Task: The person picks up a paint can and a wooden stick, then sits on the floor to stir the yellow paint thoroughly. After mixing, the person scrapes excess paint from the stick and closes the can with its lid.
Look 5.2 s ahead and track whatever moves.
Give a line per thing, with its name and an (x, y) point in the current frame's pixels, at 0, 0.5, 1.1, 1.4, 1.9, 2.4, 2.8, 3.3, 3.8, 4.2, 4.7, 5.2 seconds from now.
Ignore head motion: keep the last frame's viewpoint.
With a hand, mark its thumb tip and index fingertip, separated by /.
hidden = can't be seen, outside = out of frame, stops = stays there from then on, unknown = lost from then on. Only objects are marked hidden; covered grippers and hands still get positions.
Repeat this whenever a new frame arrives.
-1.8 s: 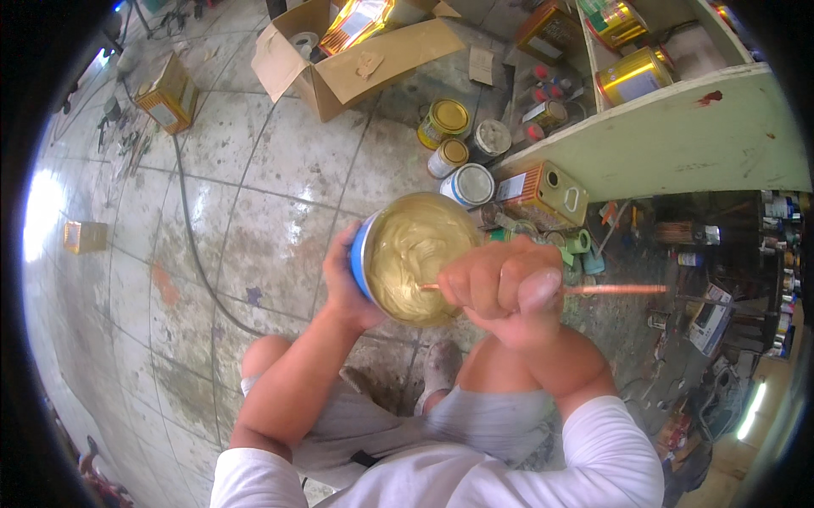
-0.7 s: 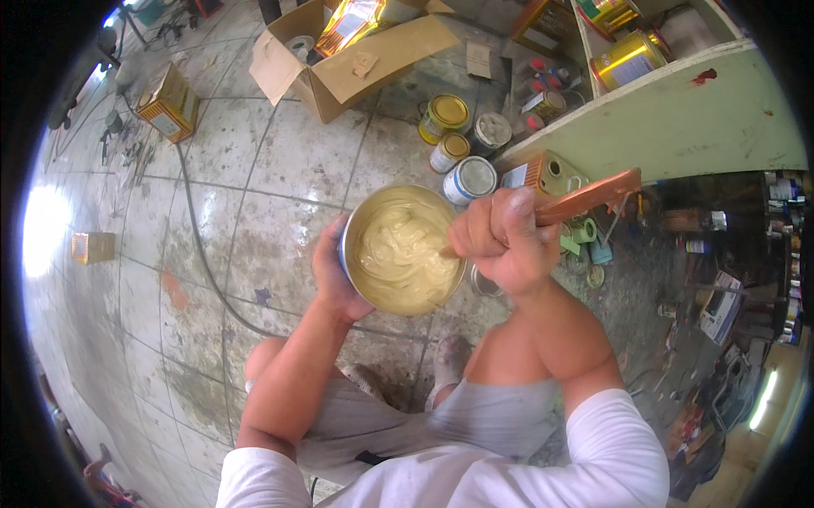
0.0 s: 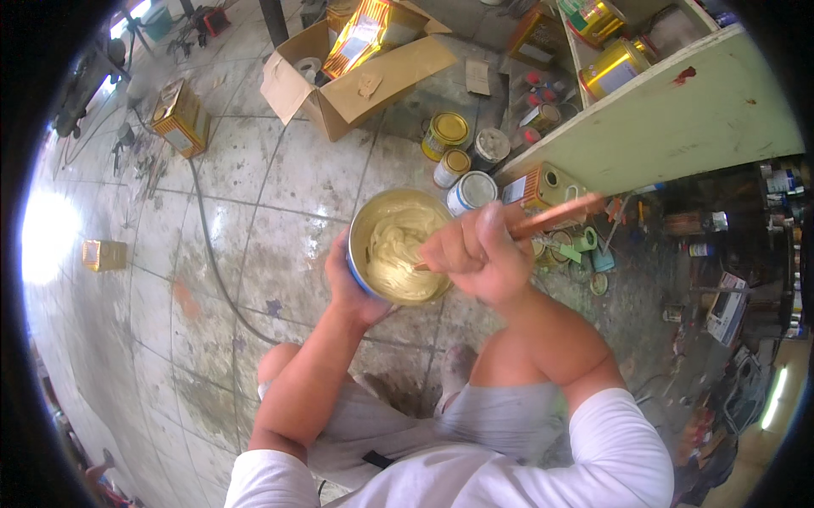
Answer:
blue can of yellow paint: (401, 248) (419, 266) (410, 253) (418, 257) (407, 263) (407, 246) (418, 264) (408, 251) (421, 277) (396, 238) (419, 271) (401, 240)
wooden stirring stick: (511, 231) (471, 278) (485, 226) (482, 245) (520, 202) (496, 290) (517, 211) (506, 226) (506, 256) (497, 208) (495, 247) (504, 213)
left hand: (348, 227)/(396, 217) (375, 235)/(423, 234) (363, 223)/(409, 222) (372, 227)/(413, 225) (344, 228)/(392, 221) (352, 230)/(397, 221) (368, 232)/(410, 229) (355, 231)/(399, 221) (376, 238)/(420, 239) (345, 226)/(384, 212) (375, 239)/(415, 236) (351, 225)/(394, 212)
right hand: (496, 200)/(487, 262) (425, 285)/(439, 279) (427, 230)/(440, 250) (426, 235)/(427, 261) (483, 185)/(483, 230) (456, 278)/(462, 299) (482, 208)/(471, 236) (482, 193)/(479, 251) (445, 252)/(435, 256) (471, 176)/(480, 227) (454, 231)/(458, 257) (482, 187)/(483, 239)

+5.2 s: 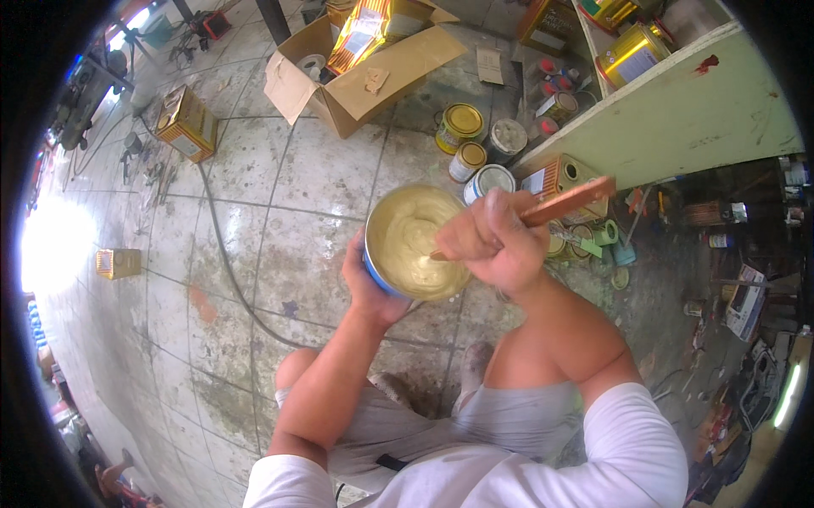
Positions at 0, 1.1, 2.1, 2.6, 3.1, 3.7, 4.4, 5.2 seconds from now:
blue can of yellow paint: (416, 243) (429, 274) (384, 245) (400, 302) (417, 299) (414, 300) (412, 275) (404, 259)
wooden stirring stick: (524, 220) (536, 190) (493, 322) (561, 340) (519, 233) (586, 246) (539, 210) (502, 211)
left hand: (363, 229)/(408, 213) (367, 247)/(412, 232) (340, 236)/(379, 216) (345, 279)/(385, 267) (352, 258)/(411, 236) (353, 254)/(413, 242) (357, 249)/(411, 237) (351, 241)/(403, 224)
right hand: (499, 192)/(501, 247) (529, 156)/(515, 217) (494, 418)/(499, 351) (684, 386)/(621, 366) (592, 163)/(562, 215) (707, 185)/(646, 244) (666, 160)/(616, 196) (586, 150)/(565, 149)

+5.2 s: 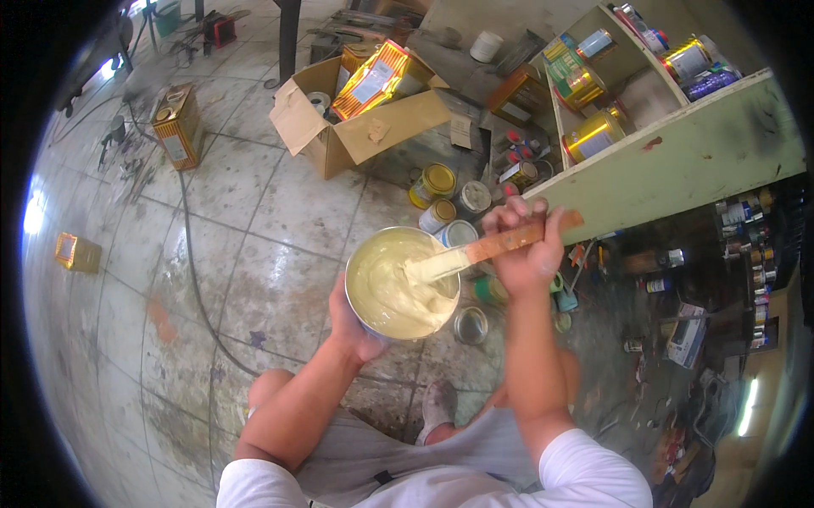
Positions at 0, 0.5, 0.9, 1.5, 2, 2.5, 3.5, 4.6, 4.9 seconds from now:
blue can of yellow paint: (402, 284) (412, 277) (413, 285) (411, 283) (429, 292) (422, 299) (435, 317) (417, 312) (416, 308)
wooden stirring stick: (493, 246) (497, 253) (535, 255) (531, 272) (555, 262) (489, 335) (545, 324) (504, 282) (503, 287)
left hand: (357, 265)/(402, 255) (360, 254)/(408, 247) (362, 258)/(408, 254) (365, 262)/(412, 254) (380, 257)/(425, 257) (388, 264)/(430, 271) (397, 267)/(435, 271) (374, 285)/(412, 287) (369, 280)/(407, 278)
right hand: (557, 204)/(545, 203) (563, 215)/(542, 229) (610, 218)/(587, 230) (629, 261)/(606, 284) (644, 289)/(541, 308) (511, 371)/(457, 350) (645, 349)/(534, 361) (510, 243)/(470, 296) (519, 251)/(476, 293)

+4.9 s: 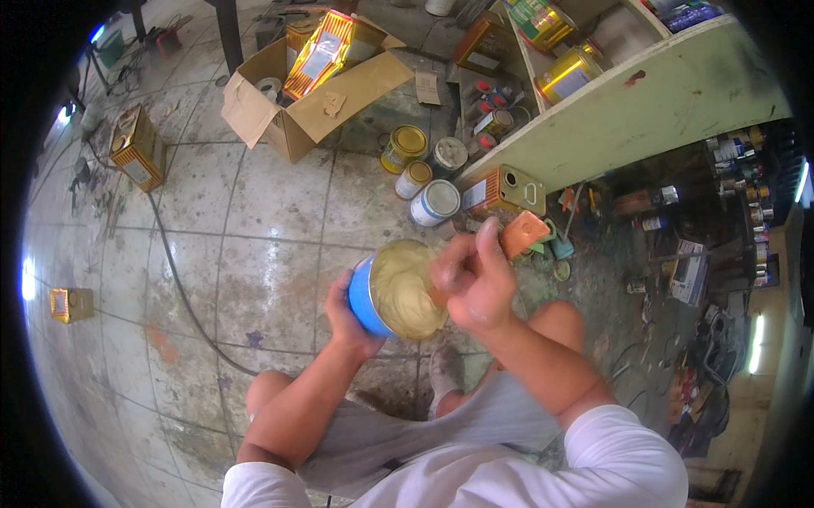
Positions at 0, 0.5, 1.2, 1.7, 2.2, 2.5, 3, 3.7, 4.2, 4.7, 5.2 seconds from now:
blue can of yellow paint: (401, 290) (410, 280) (419, 309) (422, 310) (405, 309) (405, 300) (412, 324) (409, 312) (424, 330) (403, 319) (391, 309)
wooden stirring stick: (486, 260) (548, 268) (502, 266) (549, 283) (498, 329) (511, 319) (522, 329) (521, 320) (553, 354) (482, 336) (515, 273)
left hand: (347, 269)/(387, 259) (354, 261)/(399, 249) (371, 272)/(418, 270) (374, 275)/(418, 263) (365, 275)/(409, 276) (353, 269)/(399, 268) (362, 285)/(411, 285) (361, 274)/(404, 273) (386, 280)/(433, 275) (359, 283)/(405, 271) (337, 281)/(380, 253)
right hand: (499, 218)/(457, 270) (626, 214)/(573, 259) (496, 221)/(463, 295) (535, 265)/(488, 300) (479, 346)/(450, 352) (557, 317)/(491, 357) (518, 343)/(463, 348) (565, 330)/(495, 364) (590, 425)/(530, 389) (440, 362)/(452, 338) (513, 233)/(484, 291)

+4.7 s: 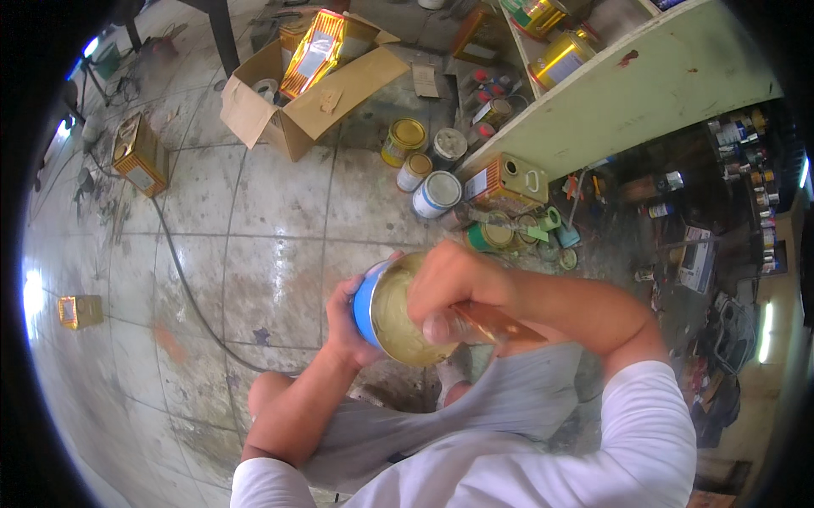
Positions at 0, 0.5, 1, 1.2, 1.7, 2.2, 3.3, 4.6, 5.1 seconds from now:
blue can of yellow paint: (403, 309) (391, 299) (406, 291) (412, 294) (403, 289) (426, 316) (410, 302) (401, 307) (393, 276)
wooden stirring stick: (477, 320) (511, 257) (560, 247) (589, 267) (508, 316) (595, 350) (536, 255) (501, 305) (491, 251)
left hand: (358, 274)/(404, 261) (336, 273)/(378, 244) (347, 268)/(392, 239) (354, 269)/(399, 240) (350, 271)/(396, 256) (362, 280)/(415, 257) (354, 270)/(405, 254) (340, 283)/(387, 272) (337, 264)/(376, 241)
right hand: (433, 347)/(447, 323) (506, 216)/(480, 276) (621, 180)/(577, 246) (669, 211)/(603, 281) (517, 289)/(477, 345) (709, 354)/(593, 386) (555, 247)/(508, 305) (492, 316)/(480, 330) (493, 203)/(469, 250)

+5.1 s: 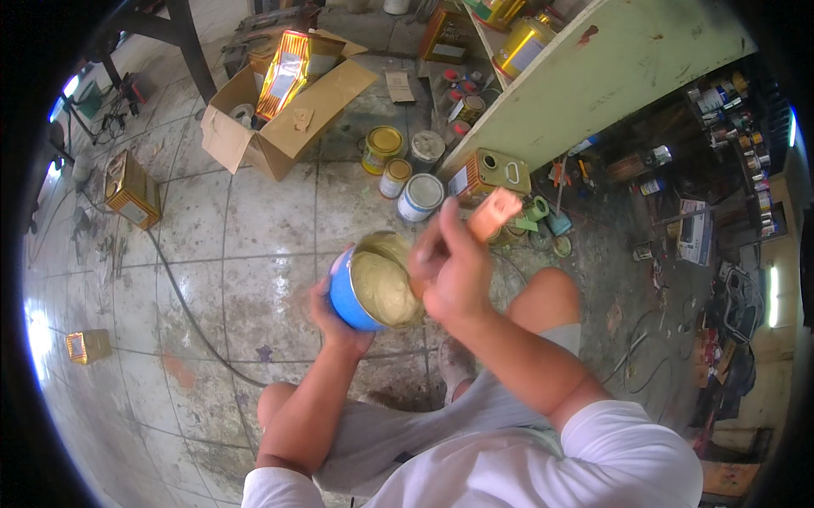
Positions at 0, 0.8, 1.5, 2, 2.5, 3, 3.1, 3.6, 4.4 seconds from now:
blue can of yellow paint: (376, 282) (385, 294) (397, 306) (382, 303) (410, 346) (391, 327) (391, 320) (389, 287) (379, 291)
wooden stirring stick: (460, 246) (454, 277) (495, 277) (440, 284) (455, 316) (497, 286) (506, 292) (487, 248) (469, 260)
left hand: (320, 276)/(357, 250) (337, 280)/(375, 263) (339, 284)/(387, 257) (332, 277)/(375, 267) (359, 294)/(406, 301) (335, 301)/(380, 292) (332, 298)/(375, 287) (333, 276)/(374, 255) (328, 271)/(368, 258)
right hand: (457, 199)/(438, 248) (423, 240)/(409, 299) (443, 274)/(445, 317) (427, 289)/(425, 329) (437, 357)/(452, 338) (482, 288)/(486, 323) (494, 280)/(488, 327) (485, 193)/(463, 254) (468, 210)/(455, 276)

